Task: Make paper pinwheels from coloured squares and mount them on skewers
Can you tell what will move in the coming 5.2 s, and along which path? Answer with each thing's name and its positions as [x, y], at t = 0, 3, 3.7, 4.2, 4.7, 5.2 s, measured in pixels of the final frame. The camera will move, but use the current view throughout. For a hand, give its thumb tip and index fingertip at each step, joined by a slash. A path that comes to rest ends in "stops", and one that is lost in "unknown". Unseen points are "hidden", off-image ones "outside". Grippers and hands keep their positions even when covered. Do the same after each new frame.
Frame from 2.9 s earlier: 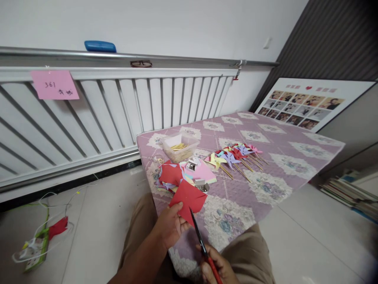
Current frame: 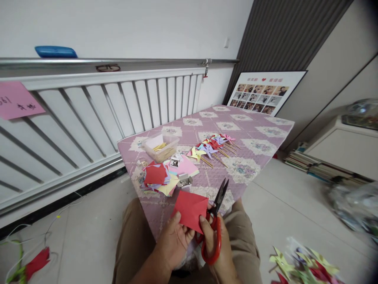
red paper square: [191, 210] [168, 193] [165, 193] [177, 211] [184, 214] [186, 208]
red-handled scissors: [213, 220] [189, 236] [201, 225] [210, 217] [206, 211] [207, 212]
left hand: [180, 211]/[184, 207] [164, 196]/[168, 197] [162, 196]/[165, 195] [171, 212]/[171, 224] [173, 209]/[182, 213] [184, 209]/[184, 207]
right hand: [200, 213]/[203, 205] [186, 245]/[180, 235] unknown

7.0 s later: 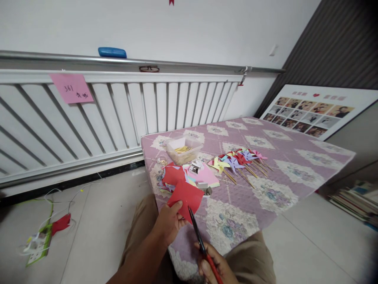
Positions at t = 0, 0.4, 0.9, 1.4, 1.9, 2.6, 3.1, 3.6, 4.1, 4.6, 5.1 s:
red paper square: [186, 199] [186, 199] [186, 199] [185, 198] [185, 199] [186, 202] [196, 215] [192, 211] stops
red-handled scissors: [204, 252] [204, 251] [203, 250] [202, 249] [203, 250] [240, 242] [234, 203] stops
left hand: [185, 201]/[183, 201] [185, 201]/[182, 202] [184, 201]/[182, 203] [183, 201]/[182, 203] [184, 202]/[181, 205] [186, 208]/[182, 209] [196, 218]/[192, 220] [191, 213]/[189, 213] [190, 213]/[188, 213] [192, 212]/[190, 211] [193, 213]/[191, 213]
right hand: [203, 260]/[192, 245] [202, 258]/[192, 244] [200, 255]/[190, 243] [198, 256]/[191, 245] [197, 256]/[190, 247] [229, 243]/[231, 234] [235, 207]/[232, 198] [220, 220]/[218, 219] [200, 231]/[198, 219] [196, 229]/[195, 226] [196, 221]/[195, 228]

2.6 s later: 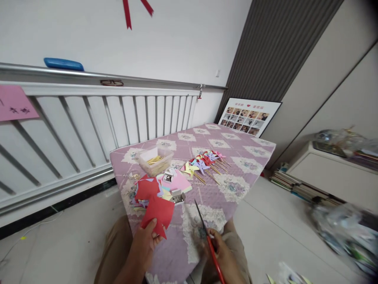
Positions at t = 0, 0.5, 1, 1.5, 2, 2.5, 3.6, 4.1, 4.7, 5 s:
red paper square: [158, 214] [170, 224] [166, 221] [165, 224] [165, 223] [163, 222] [165, 224] [165, 223] [172, 235] [174, 239]
red-handled scissors: [209, 238] [203, 202] stops
left hand: [158, 220]/[155, 222] [170, 227]/[167, 231] [165, 223]/[163, 224] [163, 224]/[163, 224] [165, 222]/[164, 221] [166, 224]/[164, 224] [170, 226]/[168, 226] [168, 228]/[167, 228] [169, 240]/[170, 240] [168, 243]/[167, 246]
right hand: [200, 242]/[202, 233] [204, 205]/[201, 197] [192, 222]/[191, 222] [175, 239]/[172, 228] [170, 239]/[169, 237] [170, 231]/[169, 239] [171, 231]/[173, 239] [170, 233]/[172, 239] [172, 238]/[169, 236] [171, 242]/[168, 236]

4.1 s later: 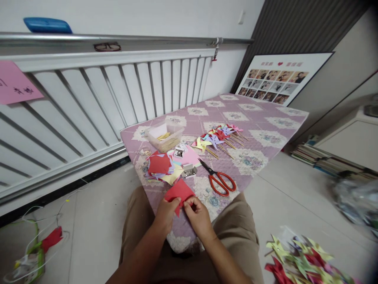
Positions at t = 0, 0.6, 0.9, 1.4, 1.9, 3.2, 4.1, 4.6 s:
red paper square: [180, 194] [187, 204] [189, 207] [193, 198] [192, 199] [189, 199] [181, 199] [181, 200]
left hand: [182, 198]/[182, 198] [184, 208]/[185, 208] [183, 210]/[183, 212] [188, 201]/[187, 201] [193, 203]/[190, 203] [189, 202]/[188, 204] [182, 199]/[181, 197] [183, 202]/[182, 201]
right hand: [185, 202]/[187, 207] [187, 206]/[184, 204] [186, 209]/[183, 205] [194, 200]/[191, 201] [192, 202]/[189, 200] [189, 202]/[187, 200] [190, 217]/[185, 208] [188, 218]/[184, 212]

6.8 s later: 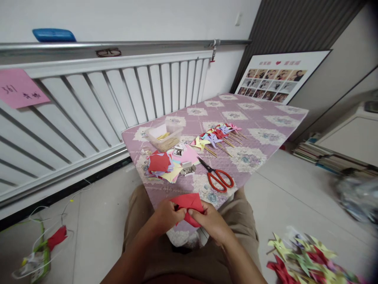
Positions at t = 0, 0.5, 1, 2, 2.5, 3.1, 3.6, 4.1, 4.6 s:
red paper square: [188, 207] [190, 205] [194, 197] [190, 196] [180, 192] [177, 193] [178, 193] [181, 194] [181, 195]
left hand: [183, 211]/[177, 215] [186, 210]/[180, 214] [190, 207]/[190, 202] [187, 198]/[188, 197] [179, 191]/[178, 190] [177, 192]/[177, 189] [179, 195]/[177, 193] [182, 197]/[181, 196] [180, 195]/[183, 200]
right hand: [187, 210]/[182, 205] [188, 209]/[185, 207] [193, 198]/[191, 196] [189, 197]/[187, 194] [195, 197]/[194, 196] [184, 210]/[181, 201] [183, 199]/[184, 207] [186, 199]/[188, 206] [186, 201]/[187, 209]

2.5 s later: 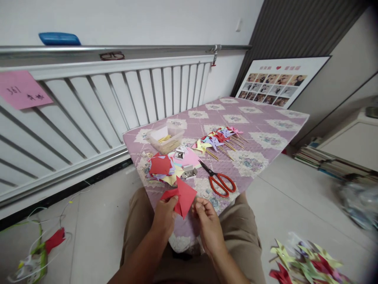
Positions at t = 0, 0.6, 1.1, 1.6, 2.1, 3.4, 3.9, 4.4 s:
red paper square: [181, 196] [179, 197] [180, 197] [182, 199] [183, 200] [186, 214] stops
left hand: [180, 195]/[179, 195] [178, 196]/[178, 193] [180, 199]/[179, 197] [183, 202]/[182, 200] [182, 200]/[184, 205] unknown
right hand: [196, 202]/[196, 200] [186, 215]/[182, 206] [185, 204]/[185, 212] [188, 203]/[189, 210] [187, 206]/[189, 214] [200, 217]/[195, 218] [193, 212]/[198, 221] [192, 209]/[198, 216]

